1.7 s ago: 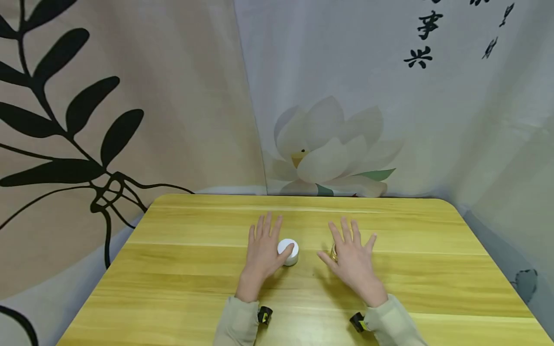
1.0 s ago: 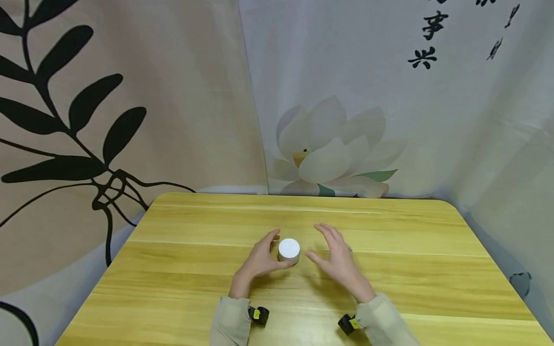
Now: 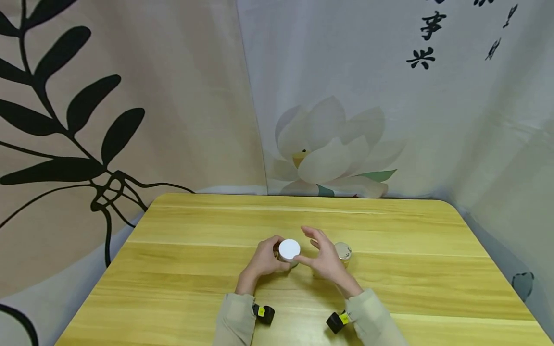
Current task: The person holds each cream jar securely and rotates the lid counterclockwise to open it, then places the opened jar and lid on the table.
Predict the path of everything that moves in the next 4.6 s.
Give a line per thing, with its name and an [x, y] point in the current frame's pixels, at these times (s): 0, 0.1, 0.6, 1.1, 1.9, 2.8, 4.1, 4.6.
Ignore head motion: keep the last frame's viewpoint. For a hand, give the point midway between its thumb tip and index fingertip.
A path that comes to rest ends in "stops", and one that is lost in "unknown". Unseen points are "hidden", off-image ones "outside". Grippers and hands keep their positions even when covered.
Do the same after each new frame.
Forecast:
frosted glass cream jar: [290, 260] [290, 258] [294, 246] [301, 235] [312, 232] stops
white jar lid: [289, 249] [290, 247] [294, 235] [302, 222] [314, 217] stops
left hand: [285, 254] [286, 252] [289, 240] [295, 229] [307, 225] stops
right hand: [292, 242] [292, 241] [294, 234] [296, 222] [303, 218] [308, 220] [309, 221] [312, 216]

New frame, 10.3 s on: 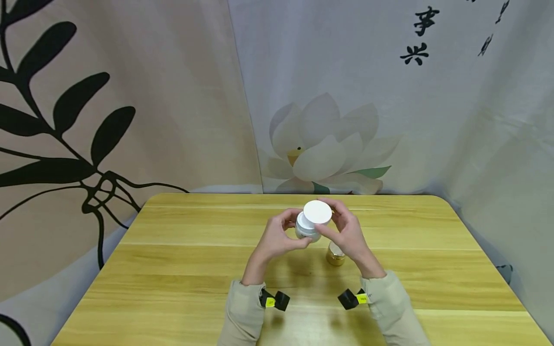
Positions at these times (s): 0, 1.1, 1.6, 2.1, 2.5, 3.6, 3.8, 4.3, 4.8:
frosted glass cream jar: [307, 229] [297, 229] [296, 228] [296, 228] [295, 228] [295, 228] [294, 228] [292, 231] [289, 238]
white jar lid: [318, 212] [359, 225] [369, 238] [370, 249] [371, 259] [370, 268] stops
left hand: [303, 226] [292, 228] [291, 228] [291, 228] [290, 228] [290, 228] [289, 229] [287, 232] [284, 240]
right hand: [312, 213] [352, 222] [362, 237] [362, 248] [361, 256] [358, 267] stops

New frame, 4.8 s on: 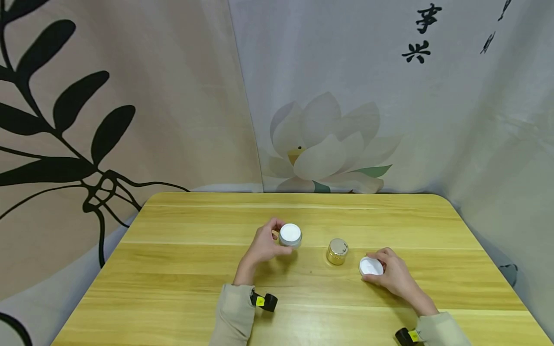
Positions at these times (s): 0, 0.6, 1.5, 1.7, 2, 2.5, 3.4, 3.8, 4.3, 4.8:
left hand: [285, 239] [284, 246] [283, 250] [283, 250] [283, 248] [309, 235] [331, 253] [332, 254] [331, 255] [328, 249]

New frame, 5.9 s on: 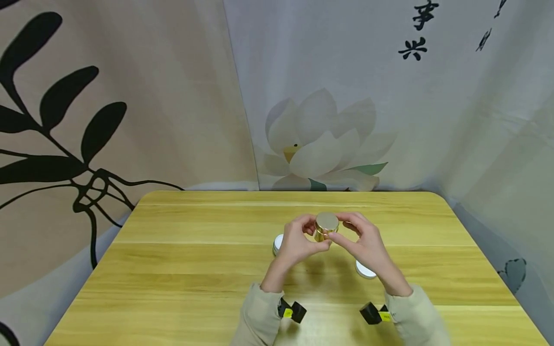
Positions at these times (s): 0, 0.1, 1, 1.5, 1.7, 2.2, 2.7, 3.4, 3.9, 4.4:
right hand: [326, 226] [324, 225] [315, 223] [314, 222] [313, 224] [315, 225] [313, 224] stops

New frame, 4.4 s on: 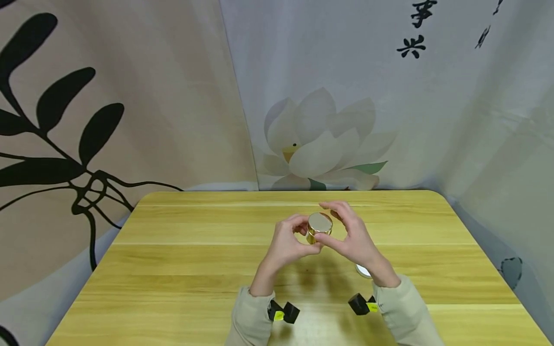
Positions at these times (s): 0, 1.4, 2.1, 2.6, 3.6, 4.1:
gold jar lid: [320, 223] [320, 222] [318, 221] [320, 219] [347, 223] [349, 235]
right hand: [312, 221] [313, 225] [311, 224] [312, 220] [340, 225] [343, 233]

